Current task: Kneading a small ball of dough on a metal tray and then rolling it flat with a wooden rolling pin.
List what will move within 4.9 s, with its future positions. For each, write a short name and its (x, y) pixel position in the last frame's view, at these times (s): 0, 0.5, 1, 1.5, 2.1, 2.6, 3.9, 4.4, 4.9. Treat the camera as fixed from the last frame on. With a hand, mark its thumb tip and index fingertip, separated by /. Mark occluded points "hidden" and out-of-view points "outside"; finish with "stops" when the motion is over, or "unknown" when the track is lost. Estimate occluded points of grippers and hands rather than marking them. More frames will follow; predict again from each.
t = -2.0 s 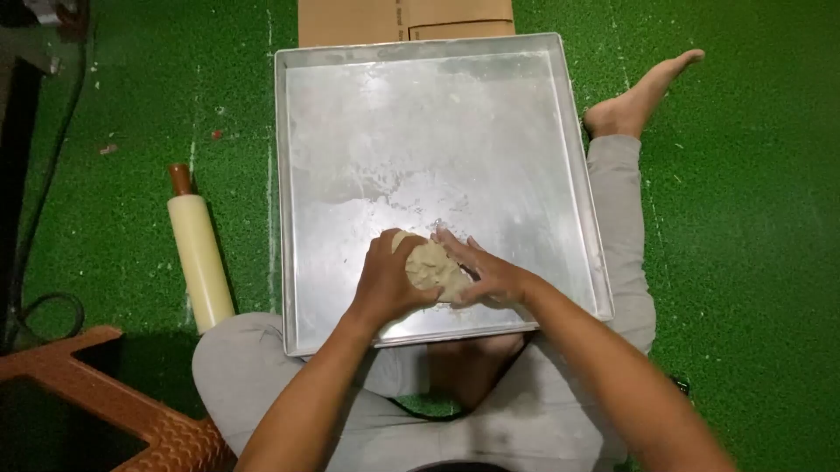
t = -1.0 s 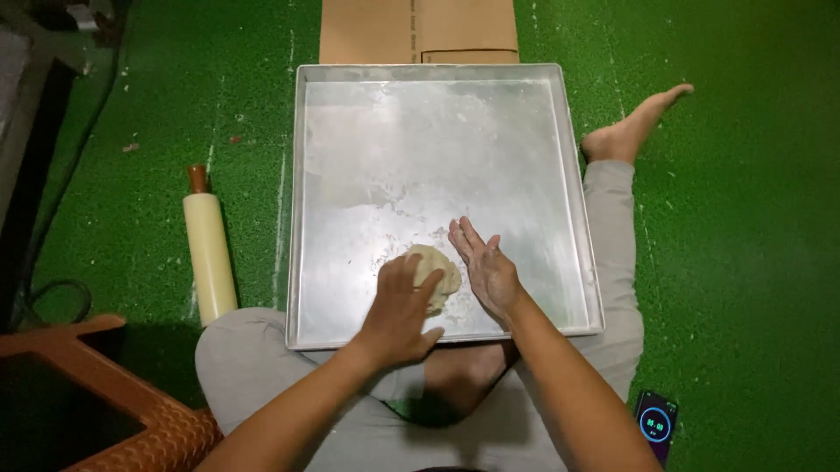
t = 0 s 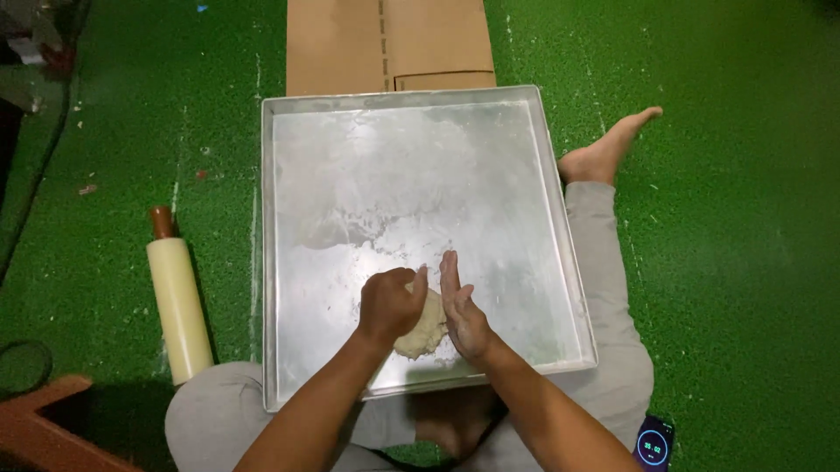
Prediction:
ball of dough: (420, 323) (423, 327) (429, 324) (432, 315) (414, 306) (421, 290) (427, 315) (429, 307) (427, 327)
small square metal tray: hidden hidden hidden hidden hidden hidden (272, 113) (701, 311) (669, 316)
left hand: (422, 278)/(418, 281) (438, 279)/(424, 292) (429, 339)/(435, 297) (443, 336)/(432, 296) (415, 329)/(407, 271) (442, 305)/(432, 284) (437, 321)/(436, 296) (449, 317)/(436, 293) (415, 291)/(414, 256)
right hand: (472, 285)/(454, 251) (494, 272)/(453, 247) (562, 332)/(513, 288) outside (371, 444)/(369, 406) outside (549, 142)/(559, 144) (676, 353)/(683, 357) (608, 304)/(621, 278)

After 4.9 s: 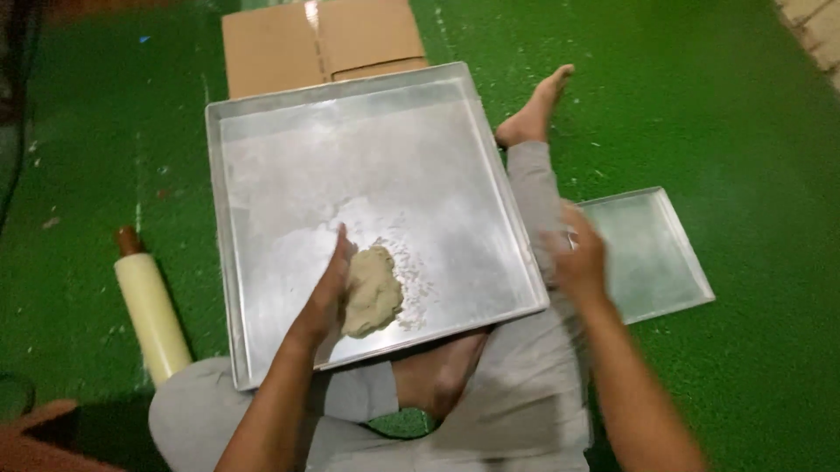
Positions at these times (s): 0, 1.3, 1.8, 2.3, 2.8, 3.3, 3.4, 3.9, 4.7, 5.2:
ball of dough: (370, 291) (366, 244) (381, 256) (377, 251) (361, 255) (372, 295) (373, 301) (361, 312) (356, 277) (351, 261)
left hand: (348, 256)/(348, 228) (307, 245)/(312, 216) (368, 236)/(375, 228) (356, 234)/(365, 259) (336, 216)/(358, 225) (358, 255)/(347, 240) (356, 264)/(352, 255) (331, 281)/(349, 286) (322, 237)/(338, 256) (353, 252)/(345, 268)
right hand: (543, 238)/(552, 211) (368, 278)/(358, 252) (377, 236)/(385, 207) (363, 243)/(371, 246) (350, 245)/(369, 240) (395, 299)/(382, 261) (394, 276)/(395, 243) (339, 316)/(351, 289) (365, 231)/(360, 238) (342, 254)/(354, 263)

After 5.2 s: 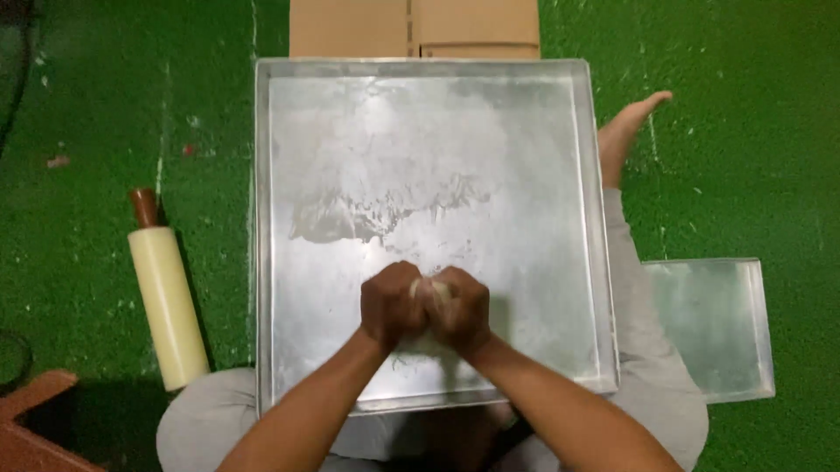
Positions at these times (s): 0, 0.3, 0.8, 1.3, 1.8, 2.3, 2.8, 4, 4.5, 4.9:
ball of dough: (428, 296) (428, 316) (413, 347) (432, 327) (433, 344) (430, 378) (430, 369) (431, 311) (433, 326) (433, 328)
left hand: (433, 288)/(416, 298) (424, 277)/(416, 286) (408, 385)/(406, 335) (419, 302)/(422, 311) (422, 286)/(412, 309) (453, 390)/(413, 345) (445, 388)/(411, 347) (442, 297)/(431, 296) (435, 272)/(423, 283) (412, 342)/(423, 319)
right hand: (422, 290)/(430, 299) (414, 278)/(434, 282) (441, 389)/(432, 349) (429, 308)/(426, 302) (431, 296)/(438, 312) (496, 336)/(477, 284) (540, 289)/(466, 277) (430, 291)/(429, 305) (439, 268)/(433, 288) (445, 354)/(439, 314)

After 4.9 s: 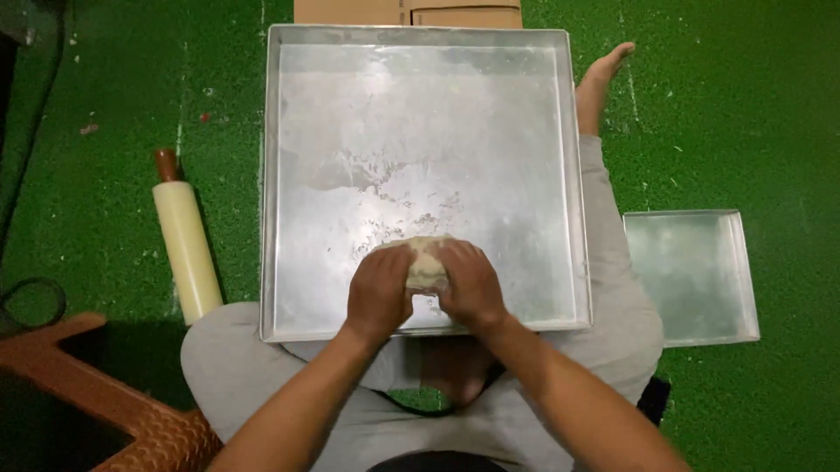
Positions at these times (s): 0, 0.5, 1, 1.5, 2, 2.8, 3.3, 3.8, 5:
ball of dough: (424, 264) (420, 276) (400, 284) (443, 267) (441, 265) (437, 256) (432, 288) (411, 291) (422, 248)
left hand: (405, 278)/(414, 253) (361, 228)/(353, 205) (366, 232)/(388, 208) (376, 234)/(398, 216) (430, 242)/(447, 256) (439, 248)/(436, 230) (417, 329)/(419, 277) (357, 239)/(365, 215) (383, 259)/(371, 213)
right hand: (435, 288)/(429, 251) (467, 254)/(477, 221) (415, 314)/(414, 265) (397, 318)/(397, 255) (434, 248)/(430, 235) (445, 253)/(432, 232) (433, 328)/(434, 284) (410, 324)/(421, 265) (443, 276)/(441, 249)

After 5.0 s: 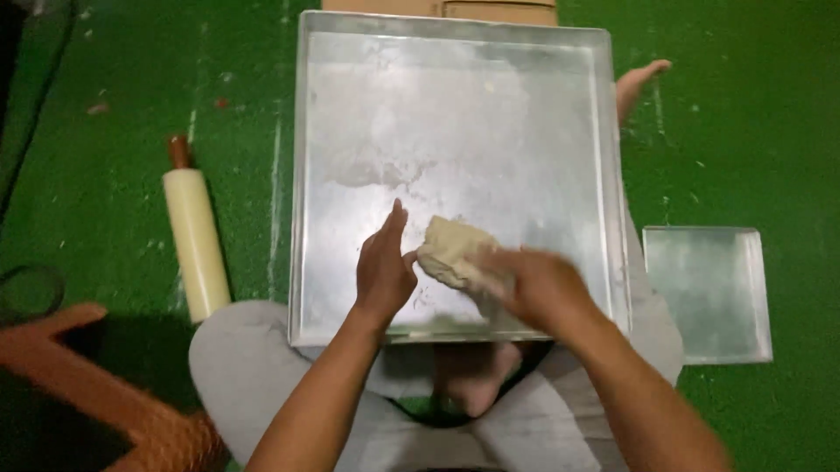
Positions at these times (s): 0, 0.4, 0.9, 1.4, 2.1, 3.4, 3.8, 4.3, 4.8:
ball of dough: (455, 253) (454, 266) (464, 264) (467, 248) (477, 258) (463, 246) (484, 238) (475, 243) (469, 295)
left hand: (410, 260)/(400, 211) (389, 255)/(407, 211) (416, 265)/(411, 221) (407, 263)/(420, 224) (398, 262)/(421, 221) (413, 256)/(426, 223) (476, 229)/(479, 214) (467, 195)/(461, 220) (469, 324)/(458, 271)
right hand: (478, 284)/(474, 255) (433, 274)/(441, 255) (436, 264)/(452, 234) (429, 203)/(458, 214) (499, 278)/(487, 263) (447, 275)/(464, 235) (475, 235)/(498, 207) (467, 223)/(481, 222) (466, 313)/(488, 253)

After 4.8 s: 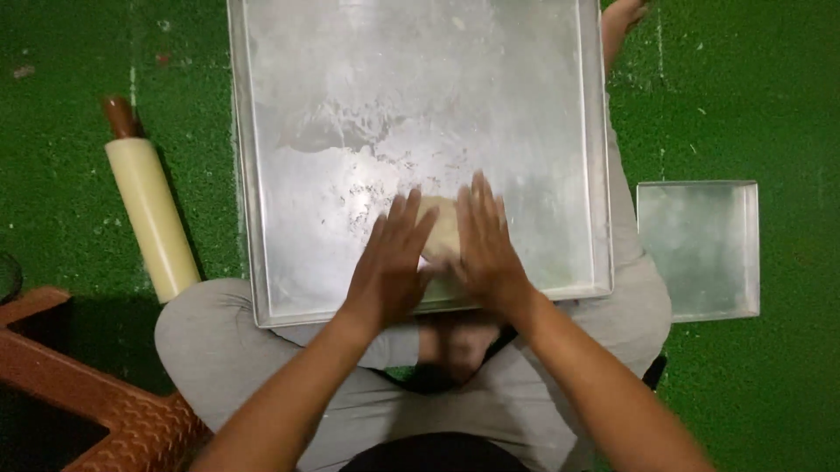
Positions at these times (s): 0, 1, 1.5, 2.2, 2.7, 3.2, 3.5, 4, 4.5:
ball of dough: (442, 231) (442, 226) (443, 229) (430, 229) (434, 253) (431, 234) (425, 241) (433, 250) (438, 242)
left hand: (443, 261)/(431, 207) (449, 179)/(438, 188) (427, 239)/(432, 209) (420, 167)/(425, 181) (422, 216)/(424, 207) (421, 229)/(409, 211) (400, 247)/(405, 220) (397, 230)/(401, 239) (420, 217)/(430, 206)
right hand: (440, 249)/(461, 186) (446, 188)/(452, 200) (442, 248)/(444, 202) (429, 172)/(430, 182) (426, 209)/(426, 212) (429, 246)/(424, 209) (437, 244)/(432, 214) (486, 203)/(496, 177) (420, 235)/(465, 218)

